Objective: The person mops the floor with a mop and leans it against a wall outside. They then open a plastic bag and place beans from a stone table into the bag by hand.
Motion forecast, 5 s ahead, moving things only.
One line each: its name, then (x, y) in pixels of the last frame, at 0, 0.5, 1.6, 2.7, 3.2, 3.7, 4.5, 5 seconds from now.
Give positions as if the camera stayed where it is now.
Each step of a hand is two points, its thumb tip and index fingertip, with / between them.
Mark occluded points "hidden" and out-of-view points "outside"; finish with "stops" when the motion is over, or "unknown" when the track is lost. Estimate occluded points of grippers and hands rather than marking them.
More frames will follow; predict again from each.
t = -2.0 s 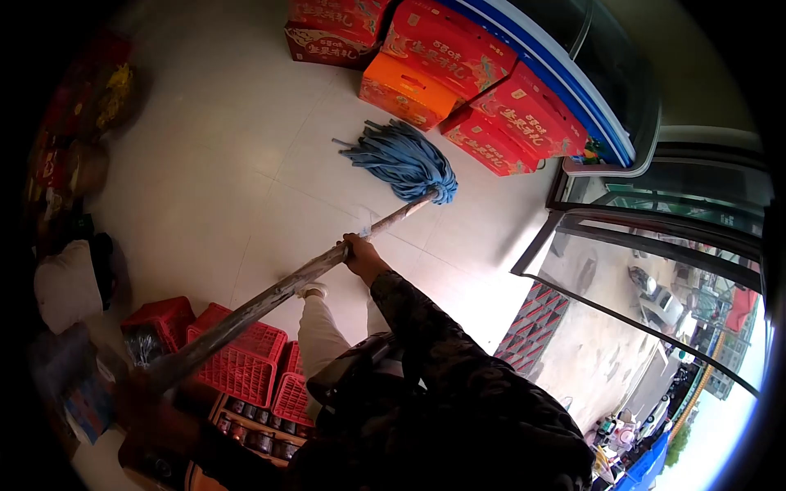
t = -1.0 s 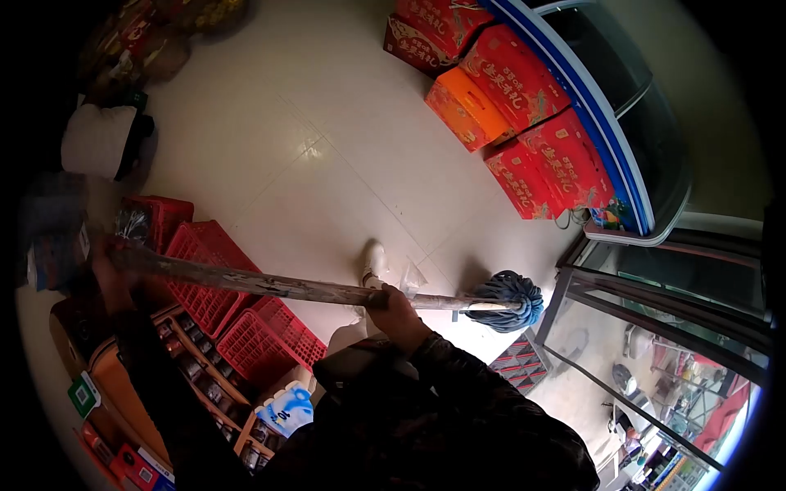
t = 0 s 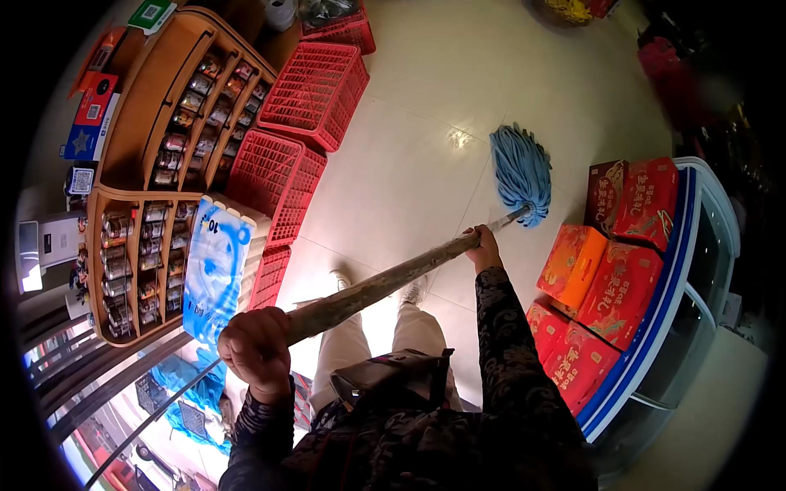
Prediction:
blue string mop with wooden handle: (452, 249) (395, 359) (296, 481) (271, 477) outside outside outside outside
left hand: (231, 332)/(252, 346) (260, 478)/(272, 476) outside outside outside outside outside outside
right hand: (473, 225)/(475, 229) (431, 299)/(436, 302) (326, 420)/(326, 420) (301, 426)/(302, 424) (276, 490)/outside outside outside outside

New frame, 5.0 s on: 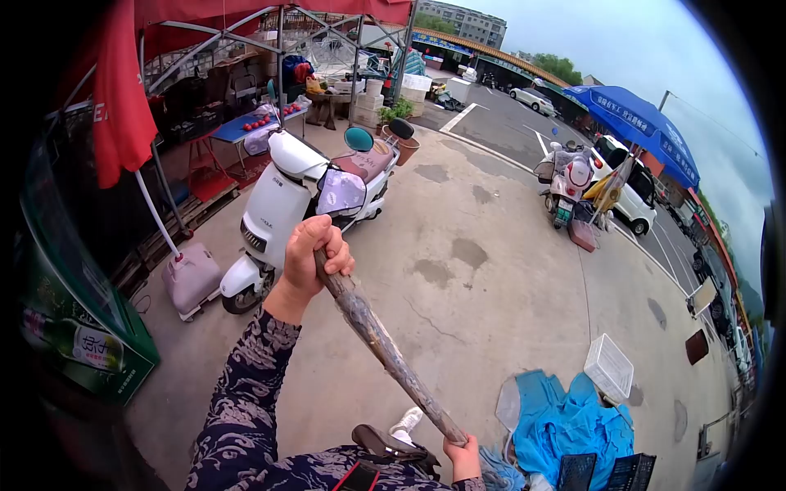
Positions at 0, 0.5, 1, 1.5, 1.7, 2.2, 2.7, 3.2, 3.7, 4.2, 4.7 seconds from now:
blue string mop with wooden handle: (424, 400) (499, 246) (491, 182) (486, 151) (484, 139) (475, 117) (478, 110) (473, 104) (478, 103) (474, 95) (469, 90)
left hand: (320, 217)/(313, 247) (460, 136)/(457, 147) (461, 106)/(458, 114) (461, 96)/(460, 100) (453, 90)/(452, 94) (448, 82)/(448, 85) (457, 85)/(456, 86) (455, 87)/(451, 87) (467, 85)/(466, 85) (462, 83)/(461, 83) (462, 81)/(461, 81)
right hand: (459, 432)/(456, 429) (502, 311)/(504, 309) (507, 240)/(506, 238) (494, 192)/(492, 192) (491, 174)/(487, 173) (487, 143)/(485, 144) (483, 127)/(484, 130) (479, 115)/(481, 118) (482, 117)/(482, 119) (478, 105)/(478, 107) (475, 99)/(475, 99)

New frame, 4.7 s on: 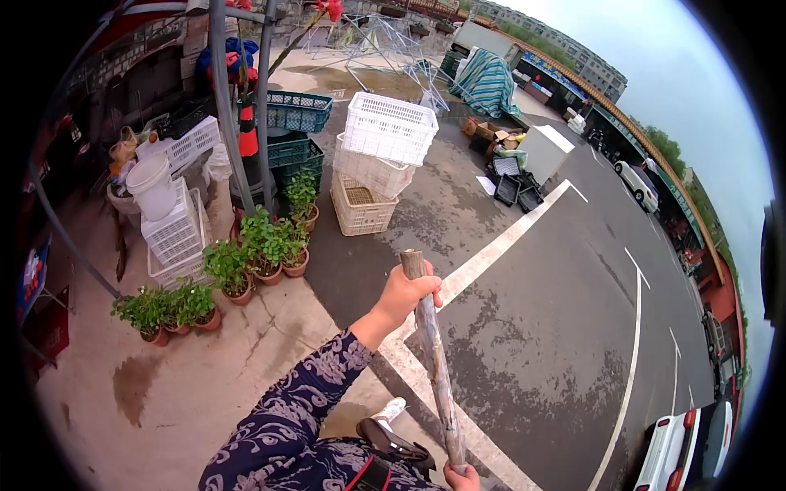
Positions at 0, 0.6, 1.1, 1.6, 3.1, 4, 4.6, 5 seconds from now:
blue string mop with wooden handle: (446, 411) (511, 227) (519, 169) (514, 141) (423, 69) (364, 50) (330, 38) (311, 37)
left hand: (434, 280)/(430, 274) (483, 149)/(479, 148) (497, 122)/(495, 123) (494, 105)/(491, 104) (401, 54)/(400, 55) (349, 36)/(348, 38) (314, 27)/(313, 28) (296, 24)/(296, 25)
right hand: (454, 471)/(455, 464) (515, 274)/(515, 276) (526, 203)/(527, 206) (520, 167)/(519, 168) (434, 82)/(433, 82) (369, 62)/(367, 64) (333, 47)/(331, 49) (310, 47)/(309, 49)

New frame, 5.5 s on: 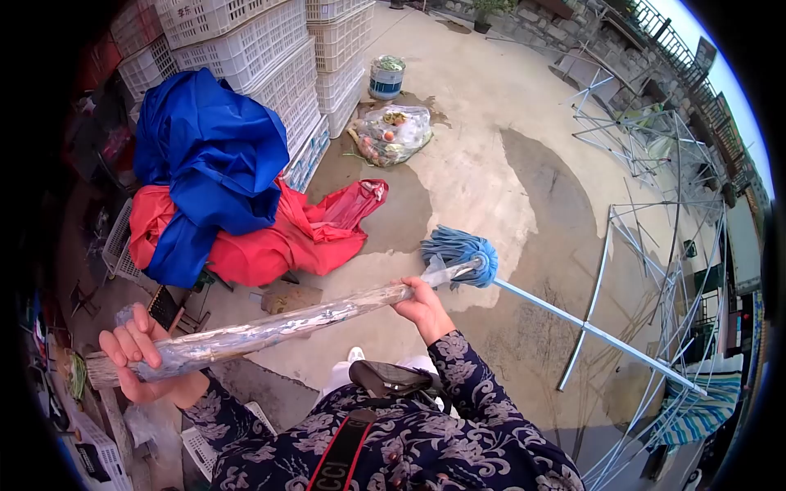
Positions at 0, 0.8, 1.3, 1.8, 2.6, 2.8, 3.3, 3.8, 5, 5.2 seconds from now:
blue string mop with wooden handle: (381, 297) (514, 92) (518, 61) (521, 41) (499, 20) (497, 13) (481, 2) outside outside outside
left hand: (125, 373)/(123, 361) (459, 26)/(453, 25) (478, 8)/(475, 9) (486, 7)/(489, 3) (473, 7)/(470, 5) (471, 3)/(467, 1) (456, 1)/outside outside outside outside
right hand: (403, 281)/(397, 280) (511, 124)/(507, 126) (525, 94)/(522, 95) (521, 61)/(522, 64) (502, 33)/(503, 37) (498, 26)/(500, 29) (482, 16)/(482, 16) (465, 2)/(464, 3) outside outside

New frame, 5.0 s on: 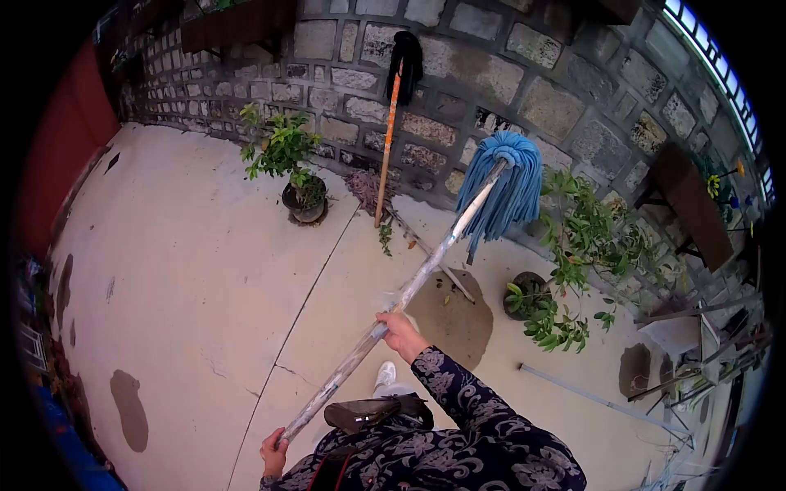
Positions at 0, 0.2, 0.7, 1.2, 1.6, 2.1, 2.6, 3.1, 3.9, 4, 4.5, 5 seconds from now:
blue string mop with wooden handle: (410, 291) (415, 213) (420, 122) (440, 139) (455, 150) (432, 110) (432, 110) hidden hidden hidden hidden hidden
left hand: (287, 442)/(282, 432) (301, 384)/(296, 373) (338, 248)/(337, 243) (372, 173)/(370, 175) (390, 165)/(389, 168) (387, 164)/(380, 163) (294, 288)/(301, 281) (331, 425)/(327, 435) outside outside outside unknown
right hand: (376, 312)/(377, 311) (387, 242)/(388, 242) (404, 136)/(408, 136) (417, 161)/(422, 160) (428, 179)/(437, 182) (388, 176)/(377, 187) (295, 280)/(290, 295) (248, 394)/(277, 433) outside outside unknown

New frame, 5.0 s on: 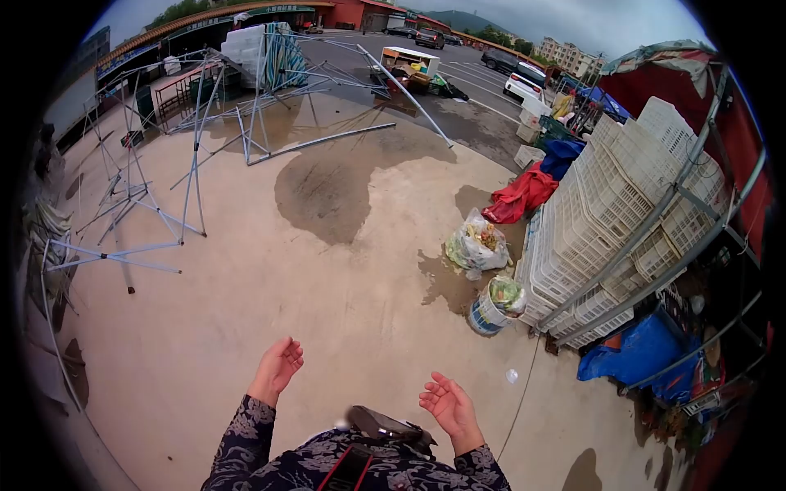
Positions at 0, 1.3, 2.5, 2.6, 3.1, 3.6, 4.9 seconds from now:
left hand: (288, 339)/(292, 343) (419, 112)/(421, 113) (476, 94)/(476, 95) (477, 97)/(478, 98) (482, 101)/(483, 101) (524, 103)/(524, 103) (577, 135)/(577, 136)
right hand: (453, 381)/(436, 376) (468, 152)/(465, 151) (499, 116)/(497, 116) (503, 116)/(502, 116) unknown

